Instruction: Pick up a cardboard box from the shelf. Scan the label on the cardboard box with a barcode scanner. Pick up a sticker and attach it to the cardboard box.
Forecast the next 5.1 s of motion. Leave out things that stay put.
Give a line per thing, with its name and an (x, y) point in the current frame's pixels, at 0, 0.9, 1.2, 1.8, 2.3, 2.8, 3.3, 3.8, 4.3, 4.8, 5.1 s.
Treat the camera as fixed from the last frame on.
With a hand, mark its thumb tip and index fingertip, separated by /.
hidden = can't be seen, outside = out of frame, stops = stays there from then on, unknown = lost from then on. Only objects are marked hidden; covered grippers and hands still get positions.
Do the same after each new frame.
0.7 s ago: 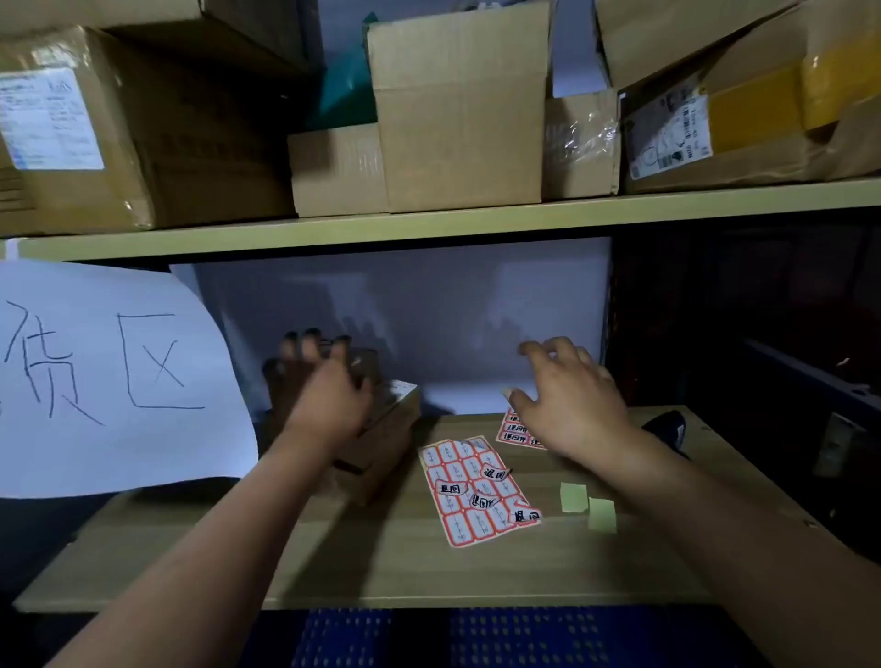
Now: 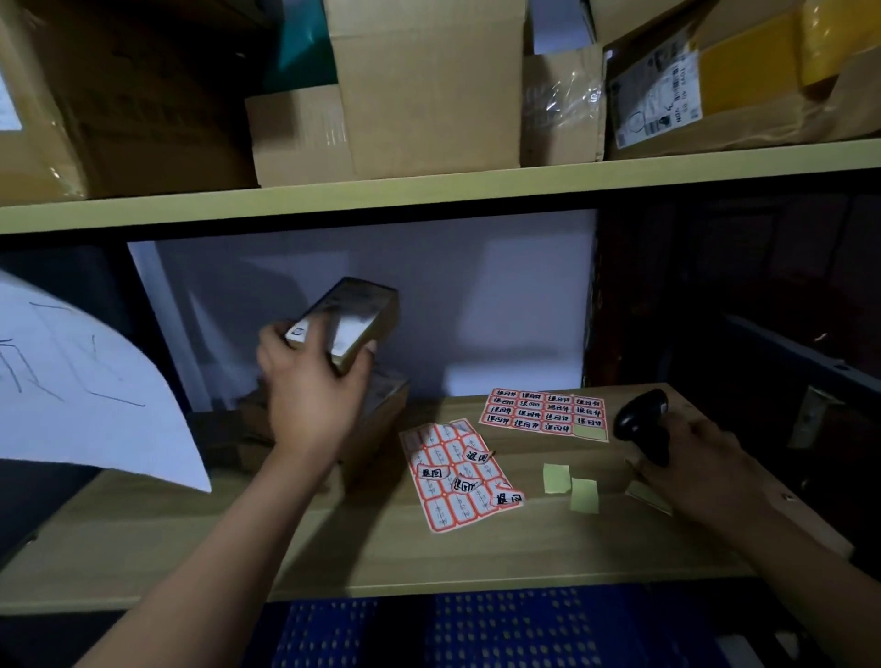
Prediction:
small cardboard box with white shipping label: (344, 321) (501, 403) (486, 382) (474, 384) (459, 404) (403, 418) (395, 445) (434, 454) (425, 433) (434, 429) (444, 440)
black handheld barcode scanner: (652, 430) (693, 415) (630, 410) (607, 409) (638, 409) (655, 433) (667, 446) stops
red-bordered sticker with handwriting: (508, 497) (508, 497) (508, 497) (508, 497) (508, 497) (508, 497) (504, 490) (510, 479) (429, 471) (427, 459) (444, 470)
left hand: (369, 346)/(337, 319) (518, 479)/(506, 414) (506, 457)/(497, 410) (496, 455)/(491, 406) (485, 481)/(469, 425) (429, 482)/(407, 435) (423, 514)/(401, 463) (463, 517)/(443, 468) (450, 507)/(408, 447) (465, 509)/(406, 439) (464, 521)/(419, 457)
right hand: (637, 459)/(667, 418) (666, 382)/(647, 417) (613, 366)/(578, 407) (589, 363)/(560, 439) (641, 446)/(645, 396) (648, 463)/(663, 413) (504, 492)/(501, 485) (511, 469)/(516, 475) (418, 459)/(449, 432) (440, 464)/(474, 426) (451, 473)/(482, 430)

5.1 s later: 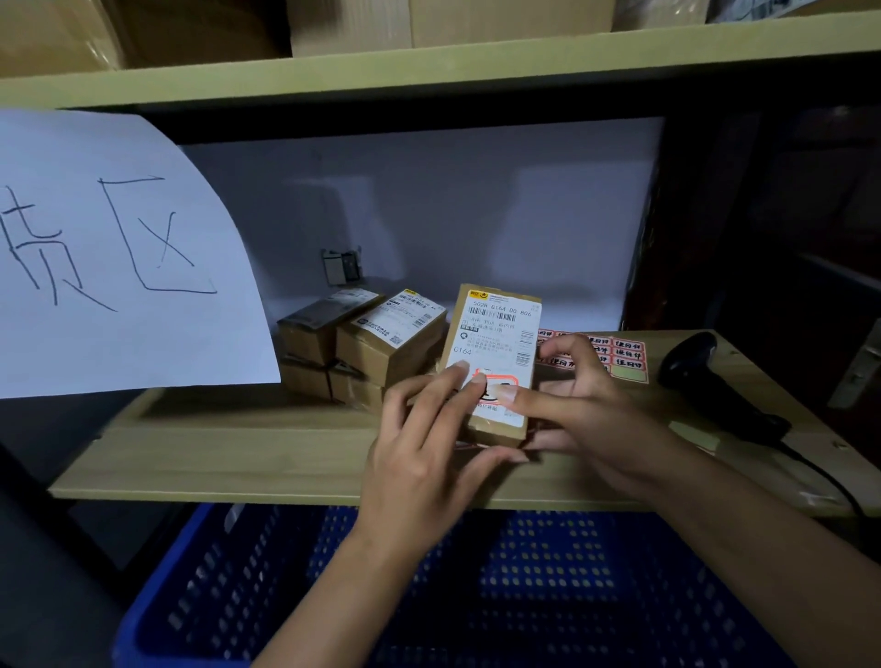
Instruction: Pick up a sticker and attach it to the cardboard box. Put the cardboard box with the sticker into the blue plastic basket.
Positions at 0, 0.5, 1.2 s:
small cardboard box with white shipping label: (493, 362) (514, 487) (502, 575)
red-bordered sticker with handwriting: (496, 388) (523, 531) hidden
left hand: (510, 441)/(466, 379) (514, 587)/(492, 502) (487, 574)/(495, 563)
right hand: (499, 394)/(530, 357) (543, 564)/(523, 485) (503, 590)/(502, 580)

